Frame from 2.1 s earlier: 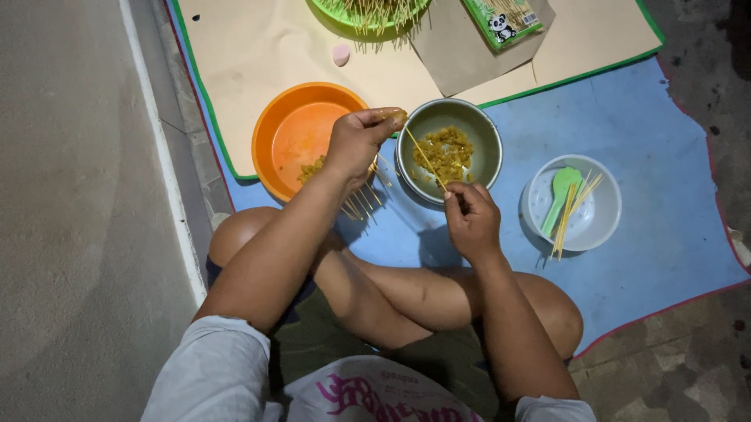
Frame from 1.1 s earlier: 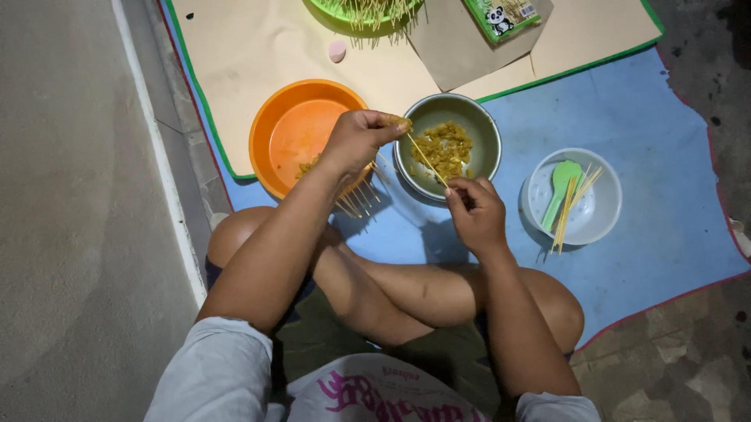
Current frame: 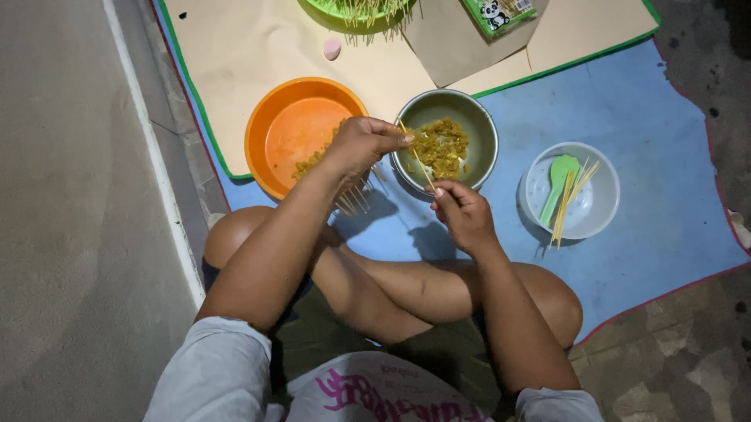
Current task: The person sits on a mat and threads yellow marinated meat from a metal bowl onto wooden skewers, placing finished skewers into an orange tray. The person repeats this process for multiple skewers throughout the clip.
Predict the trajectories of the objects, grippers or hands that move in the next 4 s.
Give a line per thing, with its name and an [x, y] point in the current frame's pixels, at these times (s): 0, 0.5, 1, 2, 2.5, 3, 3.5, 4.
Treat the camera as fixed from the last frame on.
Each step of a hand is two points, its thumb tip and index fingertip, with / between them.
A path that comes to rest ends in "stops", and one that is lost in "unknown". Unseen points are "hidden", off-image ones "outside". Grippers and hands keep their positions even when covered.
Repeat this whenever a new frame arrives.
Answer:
yellow marinated meat piece: [407, 137] [412, 142] [415, 140] [403, 120] [401, 117] [400, 116] [402, 122] [413, 140]
left hand: [415, 141]/[408, 136] [411, 145]/[411, 133] [417, 146]/[416, 136] [416, 126]/[411, 120] [408, 117]/[405, 113] [405, 116]/[402, 114] [406, 124]/[404, 122] [420, 139]/[417, 139]

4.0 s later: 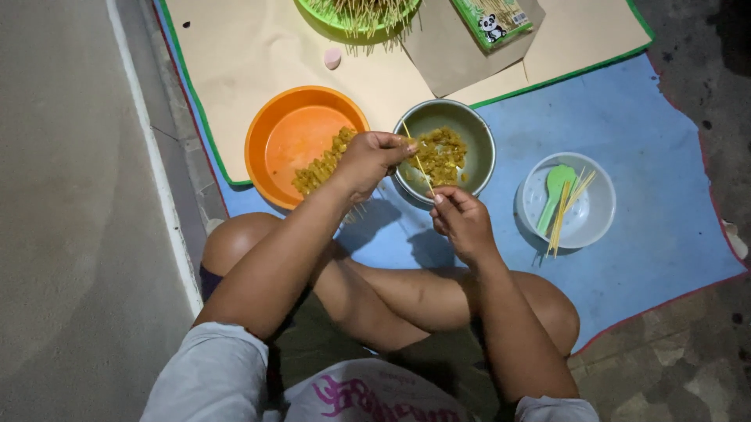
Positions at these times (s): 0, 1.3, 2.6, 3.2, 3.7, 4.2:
wooden skewer: [419, 162] [456, 145] [493, 142] stops
yellow marinated meat piece: [412, 148] [453, 134] [488, 131] stops
left hand: [418, 147]/[416, 147] [422, 168]/[423, 148] [436, 172]/[430, 166] [436, 163]/[431, 158] [429, 163]/[421, 162] [432, 151]/[431, 155]
right hand: [439, 197]/[431, 192] [472, 185]/[463, 181] [510, 172]/[506, 165] stops

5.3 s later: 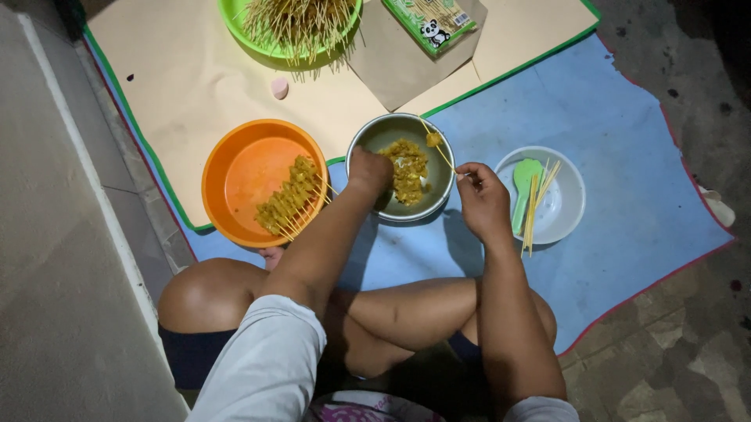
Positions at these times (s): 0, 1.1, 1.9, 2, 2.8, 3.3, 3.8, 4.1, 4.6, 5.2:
left hand: [385, 177]/[378, 183] [395, 190]/[383, 180] [394, 190]/[381, 182] [394, 191]/[381, 184] [393, 180]/[388, 183] [397, 183]/[390, 185] [401, 179]/[399, 180] [399, 183]/[400, 180] [405, 175]/[401, 175] [389, 197]/[388, 193]

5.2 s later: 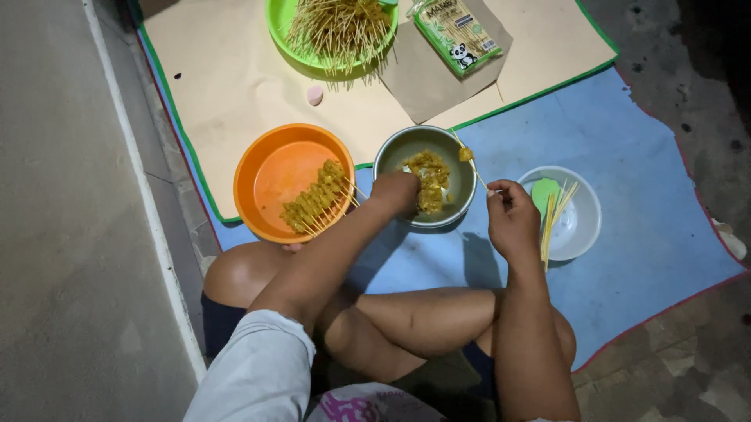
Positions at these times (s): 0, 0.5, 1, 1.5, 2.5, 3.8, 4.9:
wooden skewer: [472, 163] [470, 160] [460, 162] [446, 162] [433, 169] stops
yellow marinated meat piece: [465, 154] [463, 151] [456, 154] [441, 156] [430, 163] [427, 163] [423, 160]
yellow marinated meat piece: hidden [420, 170] [414, 160] [399, 131] [402, 132] [405, 133] [409, 135]
left hand: [413, 206]/[411, 202] [422, 176]/[417, 176] [418, 168]/[418, 162] [405, 137]/[402, 125] [405, 138]/[402, 120] [412, 138]/[407, 124] [409, 123]/[405, 132]
right hand: [496, 194]/[490, 190] [496, 190]/[489, 186] [482, 191]/[478, 186] [468, 193]/[463, 188] [461, 196]/[457, 191] [455, 196]/[450, 192] [450, 198]/[445, 195]

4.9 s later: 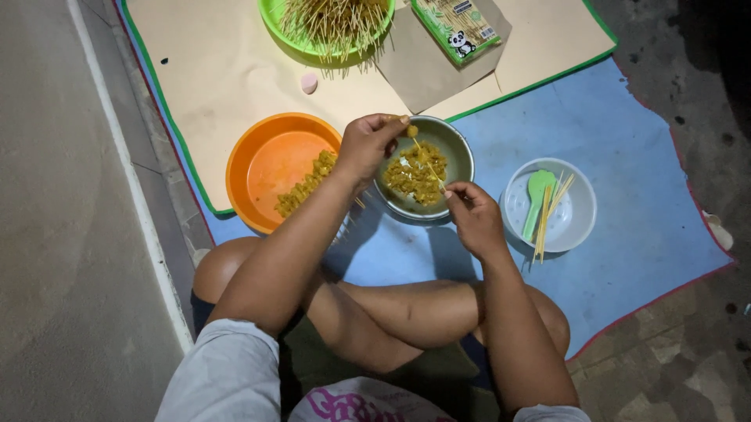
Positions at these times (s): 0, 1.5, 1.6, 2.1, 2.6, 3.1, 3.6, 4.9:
yellow marinated meat piece: [411, 129] [411, 131] [412, 134] [420, 138] [424, 145] [424, 141] [417, 140] [431, 138]
left hand: [411, 117]/[406, 126] [414, 133]/[413, 134] [416, 137]/[414, 136] [417, 132]/[420, 141] [429, 156]/[422, 143] [431, 144]/[427, 146] [431, 150]/[422, 141] [425, 156]/[423, 138]
right hand: [450, 194]/[445, 190] [441, 197]/[437, 193] [440, 196]/[436, 191] [441, 195]/[437, 190] [439, 196]/[435, 192] [438, 195]/[434, 193] [438, 196]/[434, 194] [458, 184]/[457, 178]

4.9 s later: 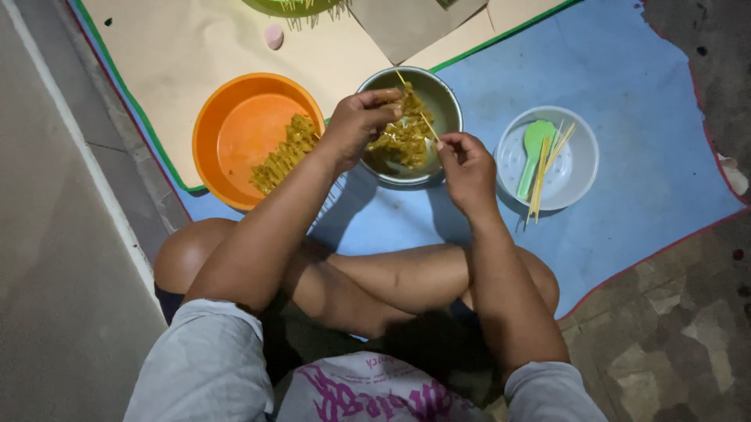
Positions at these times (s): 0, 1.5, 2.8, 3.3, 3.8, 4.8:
wooden skewer: [419, 109] [451, 100] [455, 100] [451, 104] [447, 104] [440, 108]
yellow marinated meat piece: [414, 103] [447, 94] [451, 92] [447, 96] [444, 97] [436, 102]
yellow marinated meat piece: [408, 94] [444, 86] [448, 83] [444, 87] [439, 88] [432, 94]
yellow marinated meat piece: hidden hidden [386, 97] [391, 110] [389, 119] [388, 120]
left hand: [401, 115]/[399, 94] [388, 133]/[384, 127] [383, 115]/[387, 101] [400, 111]/[397, 118] [399, 130]/[396, 119] [396, 132]/[390, 118]
right hand: [441, 145]/[440, 138] [469, 138]/[466, 134] [474, 139]/[470, 134] [471, 142]/[468, 137] [469, 141]/[464, 137] [462, 143]/[459, 138]

